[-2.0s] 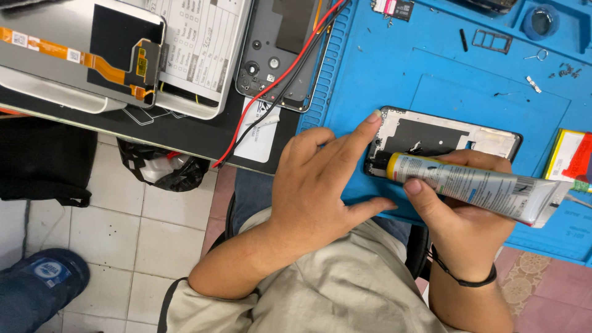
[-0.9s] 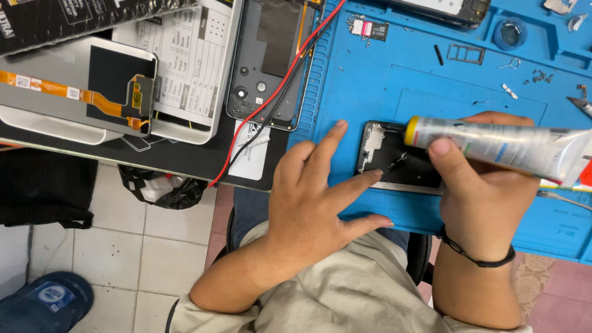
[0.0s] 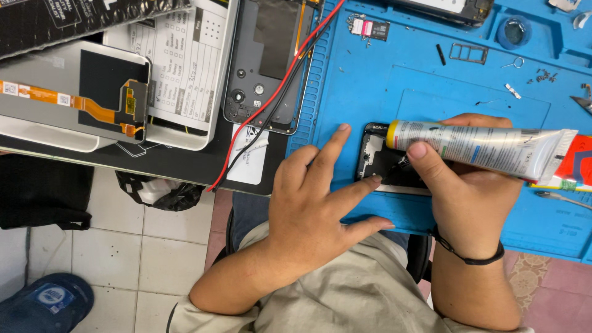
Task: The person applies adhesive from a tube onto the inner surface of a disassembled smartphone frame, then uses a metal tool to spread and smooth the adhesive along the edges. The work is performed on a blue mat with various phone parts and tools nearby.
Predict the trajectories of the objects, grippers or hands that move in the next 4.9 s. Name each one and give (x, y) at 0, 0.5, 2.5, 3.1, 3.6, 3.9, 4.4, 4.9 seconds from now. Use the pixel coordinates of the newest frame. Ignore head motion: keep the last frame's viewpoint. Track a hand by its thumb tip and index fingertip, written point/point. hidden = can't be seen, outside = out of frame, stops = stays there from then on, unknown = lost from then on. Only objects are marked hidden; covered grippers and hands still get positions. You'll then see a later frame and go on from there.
silver adhesive tube with yellow collar: (475, 147) (477, 150) hidden (561, 196) (523, 221) (446, 235) (432, 224) (437, 222)
black and silver phone frame: (421, 165) (421, 165) (425, 190) (426, 170) (431, 162) (427, 164) stops
left hand: (387, 228)/(373, 182) (387, 227)/(375, 183) (390, 210)/(369, 170) (394, 252)/(378, 212) (392, 256)/(382, 210) (392, 243)/(382, 202) stops
right hand: (415, 146)/(452, 132) (417, 146)/(455, 129) (549, 200)/(538, 209) (565, 228)/(548, 198) (493, 215)/(523, 197) (400, 225)/(435, 202) (386, 218)/(422, 198) (391, 213)/(423, 194)

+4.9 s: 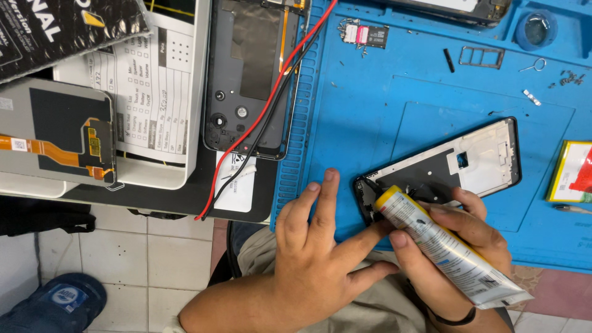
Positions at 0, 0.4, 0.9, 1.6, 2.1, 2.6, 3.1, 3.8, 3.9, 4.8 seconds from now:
silver adhesive tube with yellow collar: (446, 248) (449, 250) (454, 246) (465, 248) (476, 246) (482, 245) (486, 240) (496, 235) (494, 235) (508, 229)
right hand: (395, 235)/(431, 216) (398, 234)/(435, 217) (405, 227)/(438, 214) (416, 226)/(457, 219) (423, 220)/(457, 214) (431, 219)/(476, 213) (438, 217)/(480, 212) (446, 215)/(490, 210) (443, 215)/(484, 210) (461, 208)/(507, 198)

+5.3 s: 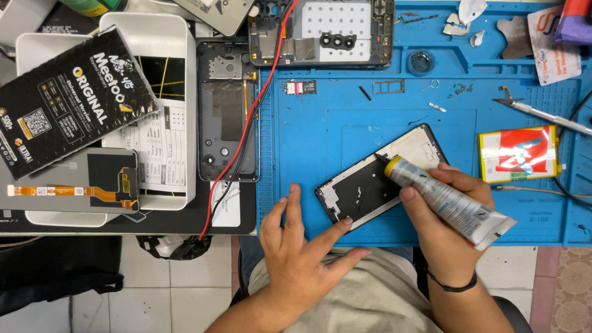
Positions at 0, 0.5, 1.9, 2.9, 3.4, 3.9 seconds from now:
silver adhesive tube with yellow collar: (444, 200) (455, 194) (461, 188) (479, 180) (487, 179) (488, 179)
right hand: (407, 192)/(439, 180) (418, 186)/(451, 174) (428, 175)/(457, 169) (443, 166)/(474, 160) (450, 163)/(482, 160) (450, 162)/(483, 160)

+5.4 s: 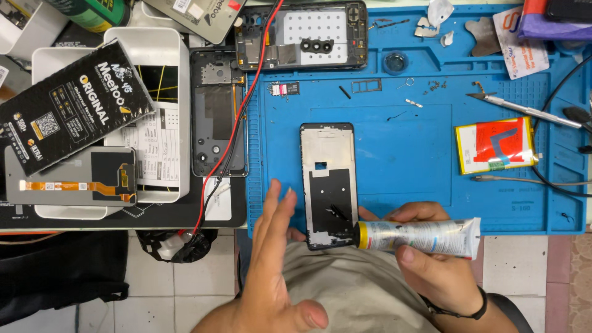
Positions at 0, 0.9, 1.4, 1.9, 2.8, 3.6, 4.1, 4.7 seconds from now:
silver adhesive tube with yellow collar: (414, 237) (479, 215) (503, 187) (387, 178) (377, 177) (377, 172) (380, 169) (381, 166)
black and silver phone frame: (329, 185) (346, 172) (363, 176) (354, 171) stops
left hand: (322, 315)/(284, 192) (299, 216)/(269, 141) (327, 277)/(280, 183) (357, 263)/(332, 212) (358, 252)/(324, 197) stops
right hand: (403, 249)/(400, 216) (490, 223)/(474, 206) (475, 195)/(481, 172) (361, 201)/(364, 168) (355, 198)/(358, 167) (354, 191)/(357, 162) (353, 187)/(358, 158) (354, 181)/(361, 155)

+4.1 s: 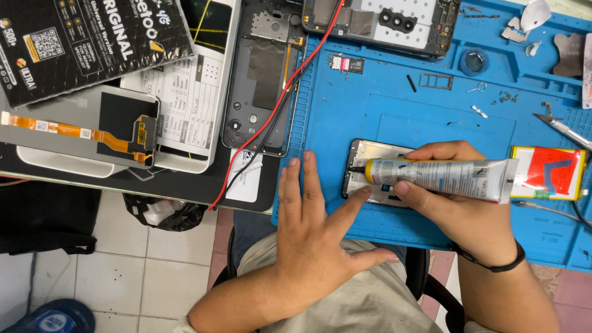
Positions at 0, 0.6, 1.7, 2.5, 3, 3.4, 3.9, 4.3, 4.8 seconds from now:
silver adhesive tube with yellow collar: (438, 177) (440, 174) (445, 170) (447, 166) (451, 165) (560, 229) (551, 254) (514, 276) (412, 236)
black and silver phone frame: (403, 171) (403, 171) (403, 171) (403, 171) (403, 171) (422, 182) (420, 185) (424, 189) (419, 183)
left hand: (391, 258)/(366, 190) (392, 259)/(366, 193) (397, 260)/(369, 192) (397, 261)/(369, 193) (396, 260)/(368, 193) (401, 276)/(354, 203) (418, 299)/(345, 187) (398, 284)/(370, 220) (385, 260)/(373, 209)
right hand: (400, 189)/(414, 159) (402, 183)/(418, 156) (404, 175)/(424, 148) (408, 169)/(430, 143) (411, 169)/(437, 142) (540, 231)/(557, 216) (531, 249)/(540, 233) (465, 249)/(511, 236) (379, 217)/(418, 208)

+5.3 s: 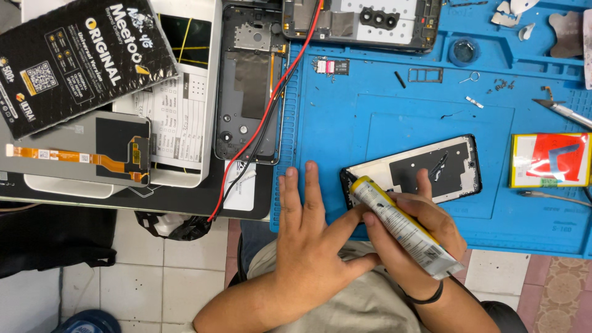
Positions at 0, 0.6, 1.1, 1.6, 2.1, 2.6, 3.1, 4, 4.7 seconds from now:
silver adhesive tube with yellow collar: (401, 226) (407, 224) (415, 224) (425, 223) (426, 223) (435, 221) (441, 219) (447, 215) (462, 212)
right hand: (370, 211)/(408, 201) (379, 210)/(416, 201) (386, 206)/(423, 201) (393, 205)/(427, 201) (393, 204)/(429, 199) (401, 202)/(436, 200) (406, 198)/(437, 197) (419, 194)/(455, 190) (430, 190)/(463, 189)

